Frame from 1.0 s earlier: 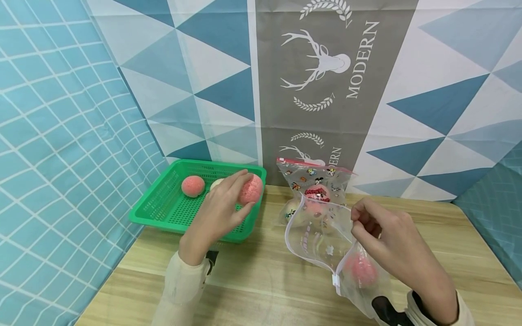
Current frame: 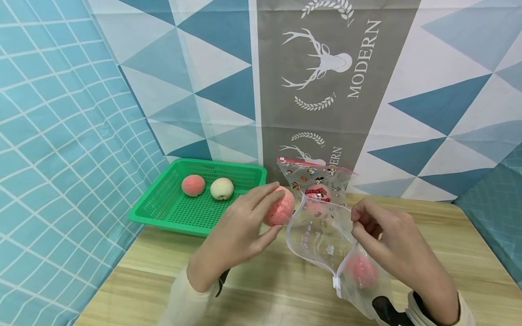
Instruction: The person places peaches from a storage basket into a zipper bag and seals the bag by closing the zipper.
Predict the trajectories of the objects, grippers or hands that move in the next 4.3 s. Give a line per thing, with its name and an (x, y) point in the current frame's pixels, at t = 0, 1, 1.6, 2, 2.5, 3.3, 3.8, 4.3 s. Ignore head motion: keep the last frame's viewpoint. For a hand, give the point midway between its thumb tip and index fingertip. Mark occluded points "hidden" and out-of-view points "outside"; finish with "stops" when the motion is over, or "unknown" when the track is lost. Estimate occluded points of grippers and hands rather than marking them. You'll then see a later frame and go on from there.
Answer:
pink and cream peach: (278, 206) (299, 250) (298, 259) (303, 257) (337, 260) stops
left hand: (279, 211) (302, 254) (295, 269) (300, 267) (298, 273) (293, 236) (264, 205) (235, 191)
right hand: (355, 225) (350, 229) (346, 233) (346, 233) (349, 231) (349, 227) (357, 218) (357, 216)

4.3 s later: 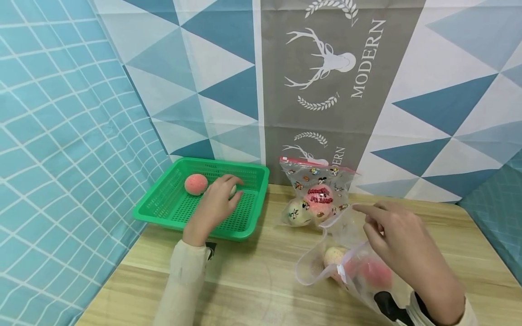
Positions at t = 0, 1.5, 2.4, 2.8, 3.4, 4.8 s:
translucent zipper bag with white slider: (348, 260) (347, 253) (345, 251) stops
pink and cream peach: (227, 187) (226, 189) (225, 198) (228, 199) (231, 192) (236, 184)
left hand: (238, 190) (224, 188) (224, 195) (228, 196) (230, 189) (235, 183)

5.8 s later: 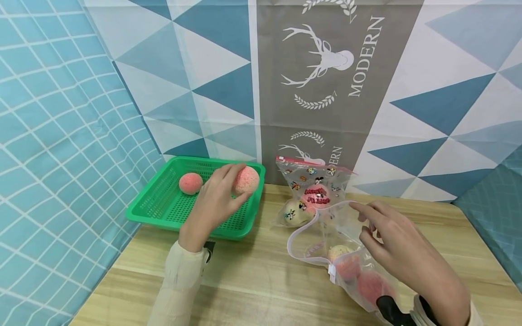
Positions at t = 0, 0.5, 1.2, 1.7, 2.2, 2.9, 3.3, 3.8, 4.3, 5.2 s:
pink and cream peach: (245, 181) (248, 182) (270, 194) (289, 208) (317, 234) (314, 251) (326, 254) (337, 278) stops
left hand: (244, 181) (246, 183) (268, 197) (289, 214) (317, 242) (310, 259) (307, 253) (289, 249) (293, 238) (268, 207)
right hand: (353, 218) (354, 218) (353, 218) (353, 219) (349, 222) (348, 224) (352, 222) (359, 217) (366, 216) (360, 216)

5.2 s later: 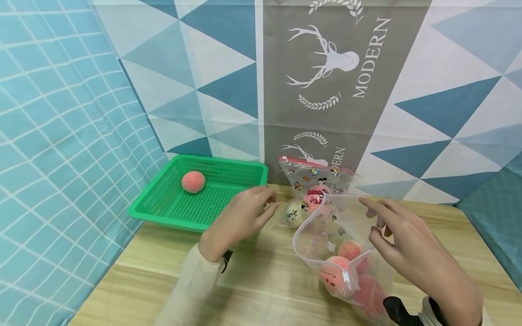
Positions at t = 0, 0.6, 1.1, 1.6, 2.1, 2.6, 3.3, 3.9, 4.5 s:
pink and cream peach: (193, 182) (193, 182) (193, 182) (193, 182) (193, 183) (192, 183) (191, 190) (190, 192) (189, 186)
left hand: (271, 206) (247, 185) (232, 179) (212, 183) (194, 182) (186, 185) (188, 186) (186, 188) (185, 183)

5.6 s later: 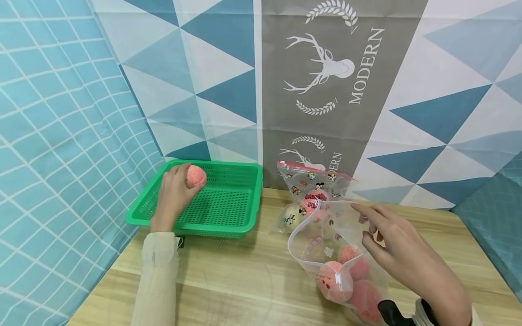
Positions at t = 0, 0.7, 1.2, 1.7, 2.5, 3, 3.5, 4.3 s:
pink and cream peach: (194, 177) (201, 171) (209, 170) (218, 172) (233, 177) (250, 188) (279, 207) (304, 241)
left hand: (190, 175) (197, 171) (206, 172) (216, 174) (233, 181) (250, 196) (282, 218) (310, 254)

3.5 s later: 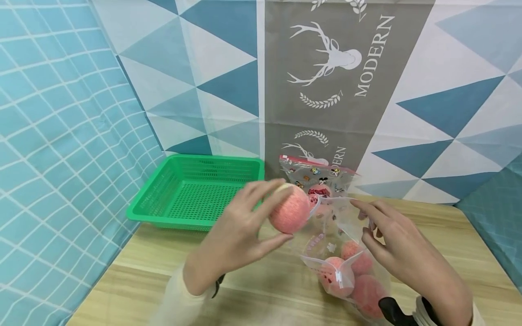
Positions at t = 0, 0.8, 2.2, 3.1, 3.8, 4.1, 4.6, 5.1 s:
translucent zipper bag with white slider: (340, 255) (342, 256) (352, 256) (371, 263) (346, 271) (345, 269) (342, 271) (351, 277)
pink and cream peach: (289, 208) (312, 241) (358, 267) stops
left hand: (287, 216) (315, 251) (306, 265) (331, 276) (401, 320) (384, 314) (379, 316) (373, 298)
right hand: (354, 218) (353, 220) (368, 214) (398, 283) (387, 315) (384, 313) (382, 318) (390, 317)

